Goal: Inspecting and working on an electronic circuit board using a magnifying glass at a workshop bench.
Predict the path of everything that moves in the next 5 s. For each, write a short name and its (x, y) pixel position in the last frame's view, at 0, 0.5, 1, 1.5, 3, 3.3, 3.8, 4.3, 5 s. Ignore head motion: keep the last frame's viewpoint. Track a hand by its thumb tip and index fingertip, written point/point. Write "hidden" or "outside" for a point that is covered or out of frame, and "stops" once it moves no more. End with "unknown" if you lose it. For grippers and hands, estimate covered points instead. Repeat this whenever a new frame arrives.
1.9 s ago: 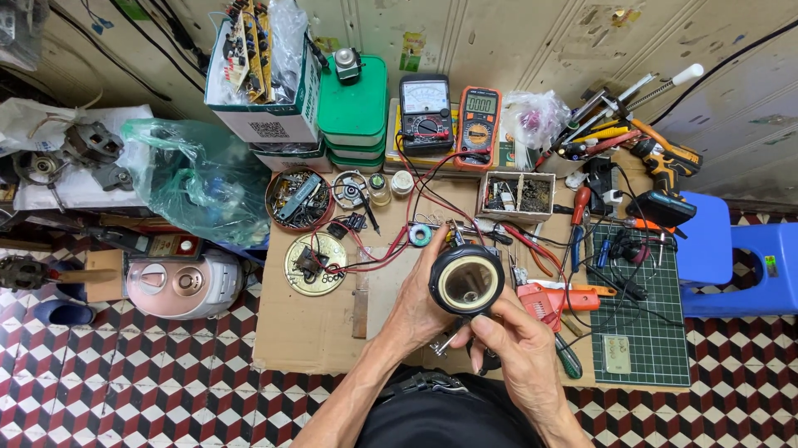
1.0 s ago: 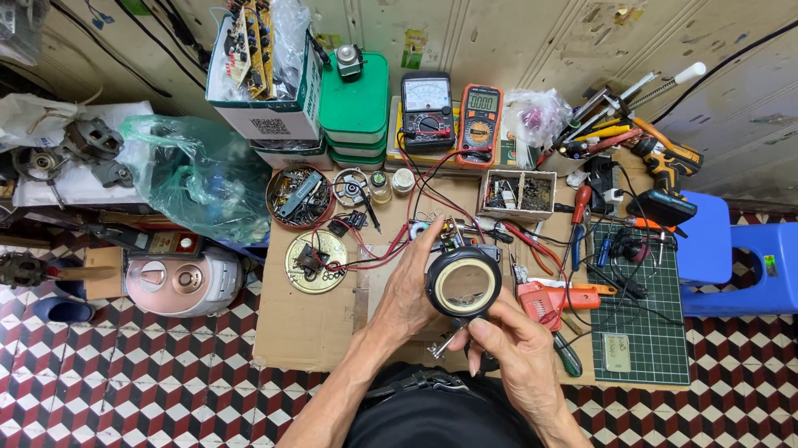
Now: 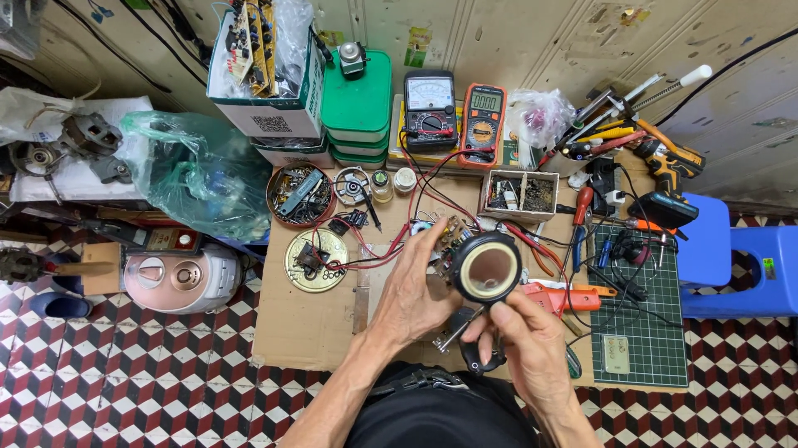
black magnifying glass with stand: (486, 269) (524, 248) (518, 247) (515, 250) (518, 250) (520, 250) (509, 256) (468, 270) (467, 271)
small brown circuit board: (454, 246) (459, 253) (460, 251) (460, 251) (468, 250) (468, 249) (465, 246) (470, 232) (468, 231)
left hand: (464, 298)/(440, 217) (460, 287)/(437, 218) (464, 287)/(444, 239) (466, 289)/(439, 238) (473, 289)/(456, 242) (472, 287)/(457, 245) (471, 287)/(457, 247) (473, 293)/(455, 244) (474, 292)/(452, 240)
right hand: (500, 307)/(478, 294) (535, 282)/(507, 274) (531, 279)/(504, 266) (526, 283)/(496, 270) (530, 284)/(501, 275) (534, 285)/(501, 271) (521, 294)/(492, 290) (479, 309)/(463, 290) (477, 311)/(462, 290)

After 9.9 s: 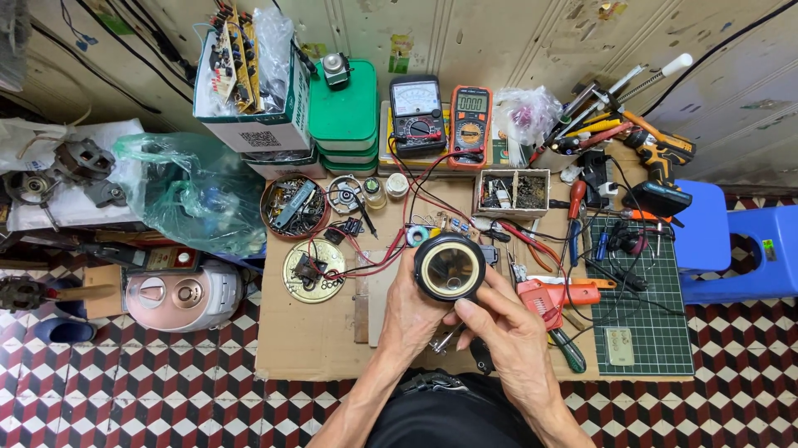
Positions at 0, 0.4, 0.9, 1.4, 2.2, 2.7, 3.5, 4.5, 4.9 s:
black magnifying glass with stand: (449, 269) (453, 268) (455, 268) (452, 272) (499, 253) (514, 257) (504, 240) (475, 290) (469, 288)
small brown circuit board: (453, 230) (455, 231) (456, 231) (453, 234) (447, 255) (458, 254) (467, 276) (463, 261) (458, 258)
left hand: (466, 291)/(438, 252) (469, 291)/(440, 249) (470, 293)/(443, 251) (471, 292)/(437, 248) (460, 275)/(443, 245) (454, 273)/(446, 249) (469, 281)/(454, 235) (478, 308)/(446, 240) (477, 307)/(443, 239)
right hand: (464, 307)/(452, 284) (466, 306)/(454, 288) (468, 307)/(456, 288) (467, 310)/(453, 291) (509, 290)/(491, 285) (522, 291)/(501, 287) (517, 269)/(495, 268) (487, 331)/(478, 309) (479, 331)/(474, 303)

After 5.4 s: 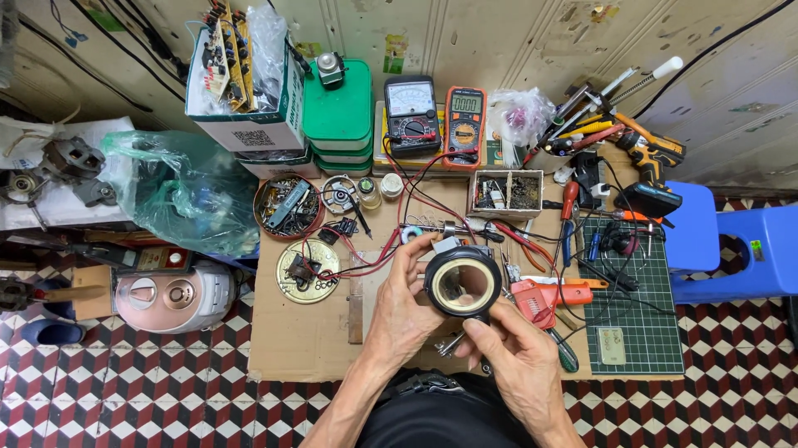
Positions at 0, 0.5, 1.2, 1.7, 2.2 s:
black magnifying glass with stand: (463, 284) (459, 283) (456, 282) (571, 261) (660, 283)
left hand: (472, 303)/(437, 236) (467, 301)/(435, 237) (464, 301)/(432, 236) (428, 284)/(405, 238) (441, 284)/(419, 236)
right hand: (473, 326)/(466, 300) (469, 325)/(463, 300) (469, 324)/(461, 300) (573, 299)/(561, 289) (653, 314)/(642, 299)

